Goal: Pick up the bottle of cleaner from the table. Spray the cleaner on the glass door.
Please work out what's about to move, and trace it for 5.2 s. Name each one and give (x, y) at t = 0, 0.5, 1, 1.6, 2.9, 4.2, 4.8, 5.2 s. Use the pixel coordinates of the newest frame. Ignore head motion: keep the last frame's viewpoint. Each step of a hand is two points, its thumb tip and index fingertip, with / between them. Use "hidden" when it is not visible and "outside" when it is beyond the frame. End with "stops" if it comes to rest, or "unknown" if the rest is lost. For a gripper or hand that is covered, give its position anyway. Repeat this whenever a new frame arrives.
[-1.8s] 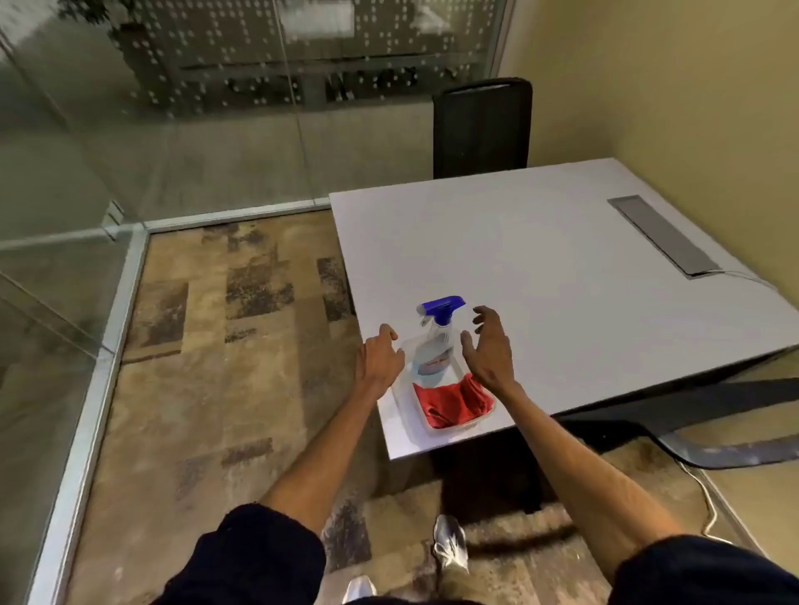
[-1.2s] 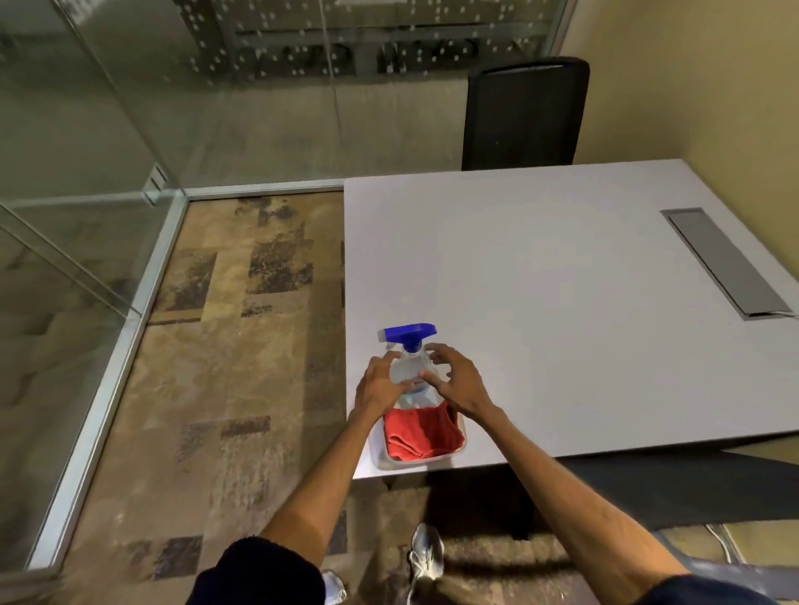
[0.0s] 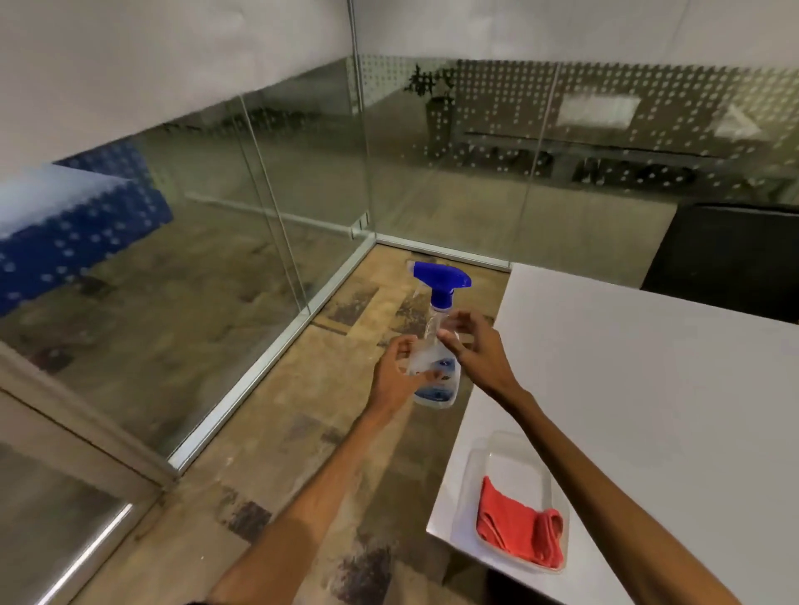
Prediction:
clear spray bottle with blue trigger: (436, 342) (233, 342) outside outside hidden hidden hidden hidden
left hand: (438, 374)/(418, 344) (267, 378)/(217, 354) (16, 444)/outside outside unknown
right hand: (439, 330)/(445, 318) (227, 333)/(242, 320) outside outside unknown

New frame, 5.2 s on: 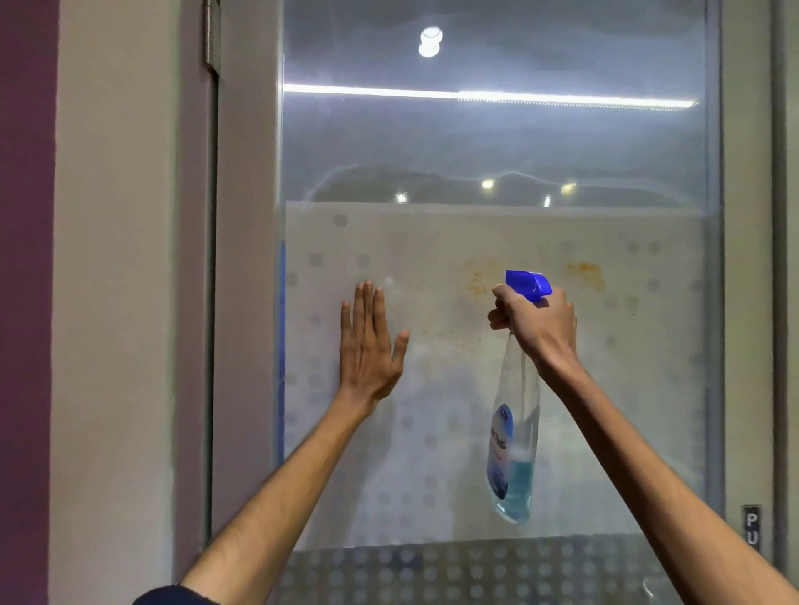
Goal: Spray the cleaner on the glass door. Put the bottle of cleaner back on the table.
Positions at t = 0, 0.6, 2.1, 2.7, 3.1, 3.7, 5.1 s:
clear spray bottle with blue trigger: (517, 402) (586, 371) (718, 391) (761, 459) outside outside hidden
left hand: (402, 329)/(373, 291) (468, 309)/(438, 269) (566, 328)/(527, 286) (676, 404)/(632, 364) outside outside unknown
right hand: (500, 287)/(496, 312) (589, 243)/(581, 286) (718, 263)/(702, 302) (735, 320)/(711, 358) outside/(767, 446) outside unknown

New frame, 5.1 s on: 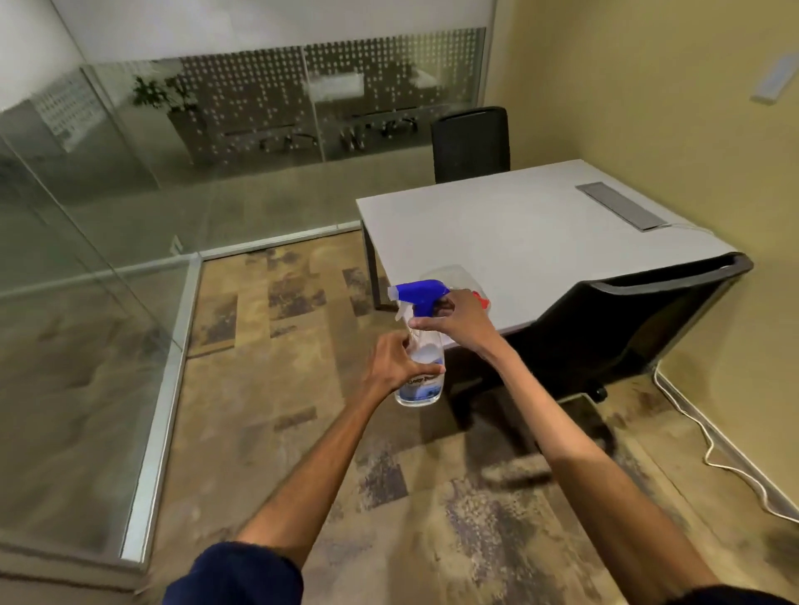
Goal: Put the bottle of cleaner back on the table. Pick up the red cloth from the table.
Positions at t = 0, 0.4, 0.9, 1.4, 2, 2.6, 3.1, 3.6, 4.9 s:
clear spray bottle with blue trigger: (422, 348) (467, 305) (490, 242) (497, 233) (499, 248) (495, 262) stops
red cloth: (482, 301) (482, 301) (482, 301) (482, 301) (482, 301) (482, 301) (482, 301) (482, 301) (446, 253)
left hand: (446, 363)/(416, 354) (484, 319)/(463, 307) (491, 253)/(484, 240) (501, 236)/(490, 231) (503, 247)/(493, 240) (504, 258)/(490, 252) (474, 263)/(476, 252) (448, 287)/(441, 281) (423, 257)/(411, 279)
right hand: (407, 325)/(420, 312) (465, 273)/(476, 270) (488, 207)/(495, 205) (499, 201)/(505, 198) (501, 219)/(511, 220) (499, 230)/(504, 231) (512, 233)/(525, 230) (473, 271)/(475, 271) (469, 255)/(461, 246)

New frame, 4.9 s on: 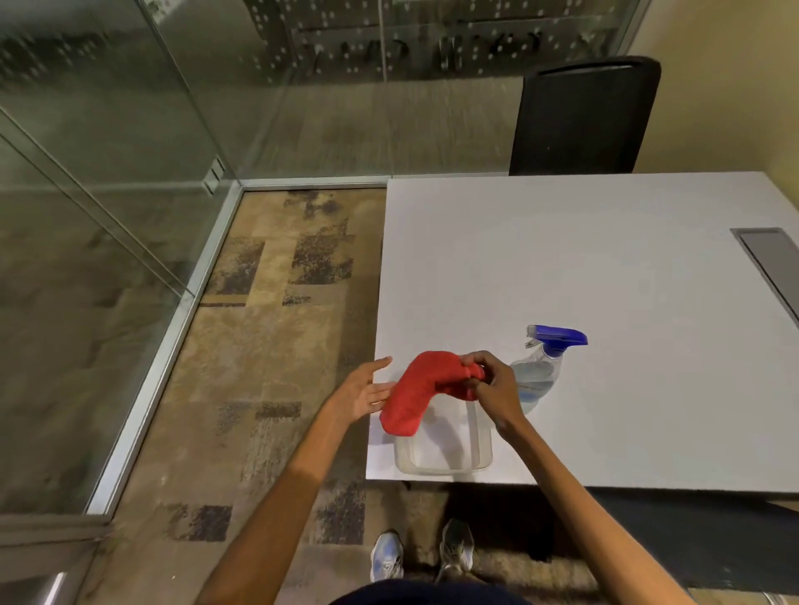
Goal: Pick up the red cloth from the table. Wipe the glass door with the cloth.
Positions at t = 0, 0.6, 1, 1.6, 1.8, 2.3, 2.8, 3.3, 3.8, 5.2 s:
red cloth: (427, 379) (417, 365) (407, 380) (325, 417) (281, 454) outside outside outside hidden hidden
left hand: (397, 366)/(380, 377) (396, 373)/(402, 383) (373, 357)/(362, 354) (290, 378)/(285, 369) (228, 421)/(225, 409) outside outside unknown
right hand: (471, 384)/(461, 367) (456, 358)/(450, 332) (449, 374)/(435, 351) (322, 397)/(317, 401) (280, 437)/(277, 431) outside/(109, 577) outside unknown

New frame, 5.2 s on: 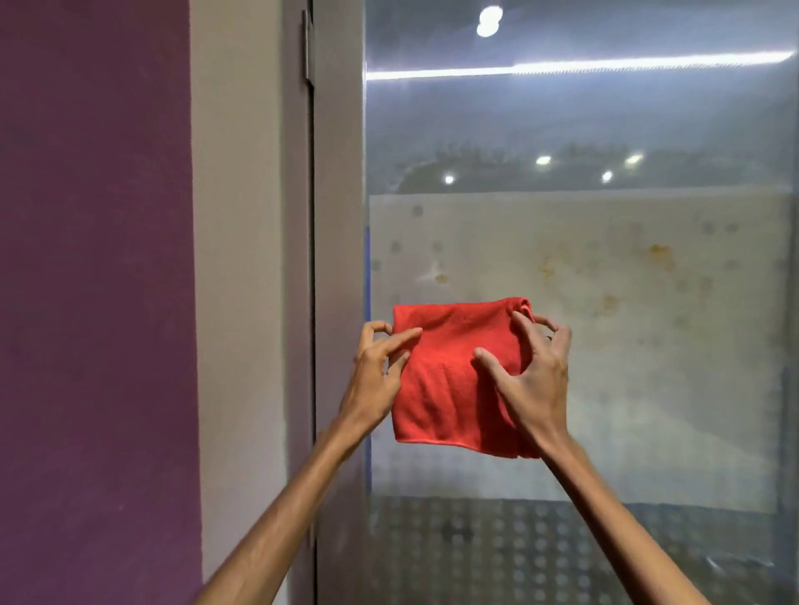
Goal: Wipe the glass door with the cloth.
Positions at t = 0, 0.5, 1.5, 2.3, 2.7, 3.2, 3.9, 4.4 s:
red cloth: (461, 375) (444, 290) (444, 257) (429, 218) (422, 324) (460, 257) (461, 288) (474, 297)
left hand: (403, 353)/(417, 329) (395, 279)/(399, 249) (357, 277)/(344, 250) (340, 280)/(326, 253) (339, 280)/(330, 252) (354, 286)/(346, 256) (376, 314)/(382, 270) (381, 307)/(376, 272)
right hand: (476, 350)/(512, 314) (432, 291)/(480, 241) (413, 253)/(418, 220) (384, 210)/(397, 176) (392, 335)/(394, 291) (426, 246)/(437, 215) (429, 285)/(437, 249) (440, 291)/(452, 257)

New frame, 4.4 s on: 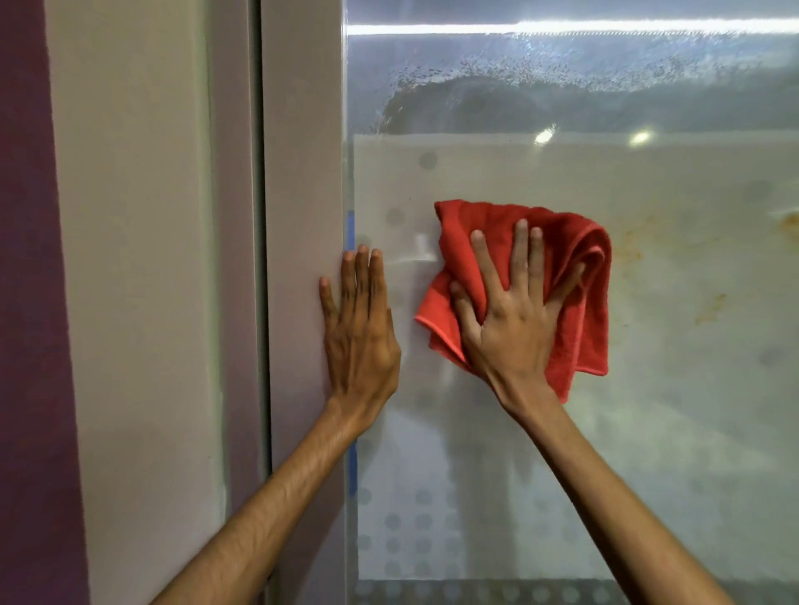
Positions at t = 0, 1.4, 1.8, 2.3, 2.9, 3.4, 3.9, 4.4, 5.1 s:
red cloth: (517, 293) (652, 313) (602, 333) (572, 229) (594, 228) (656, 260) (703, 296) outside (787, 217)
left hand: (372, 309)/(364, 253) (425, 303)/(417, 254) (449, 270)/(431, 222) (438, 258)/(421, 208) (443, 265)/(429, 214) (456, 281)/(433, 232) (538, 310)/(520, 261) (582, 295)/(566, 244) (628, 274)/(609, 223)
right hand: (463, 284)/(483, 230) (610, 317)/(620, 253) (560, 353)/(551, 293) (516, 239)/(516, 177) (539, 236)/(545, 176) (597, 262)/(616, 198) (658, 287)/(673, 227) (752, 216)/(783, 158) (728, 223)/(742, 153)

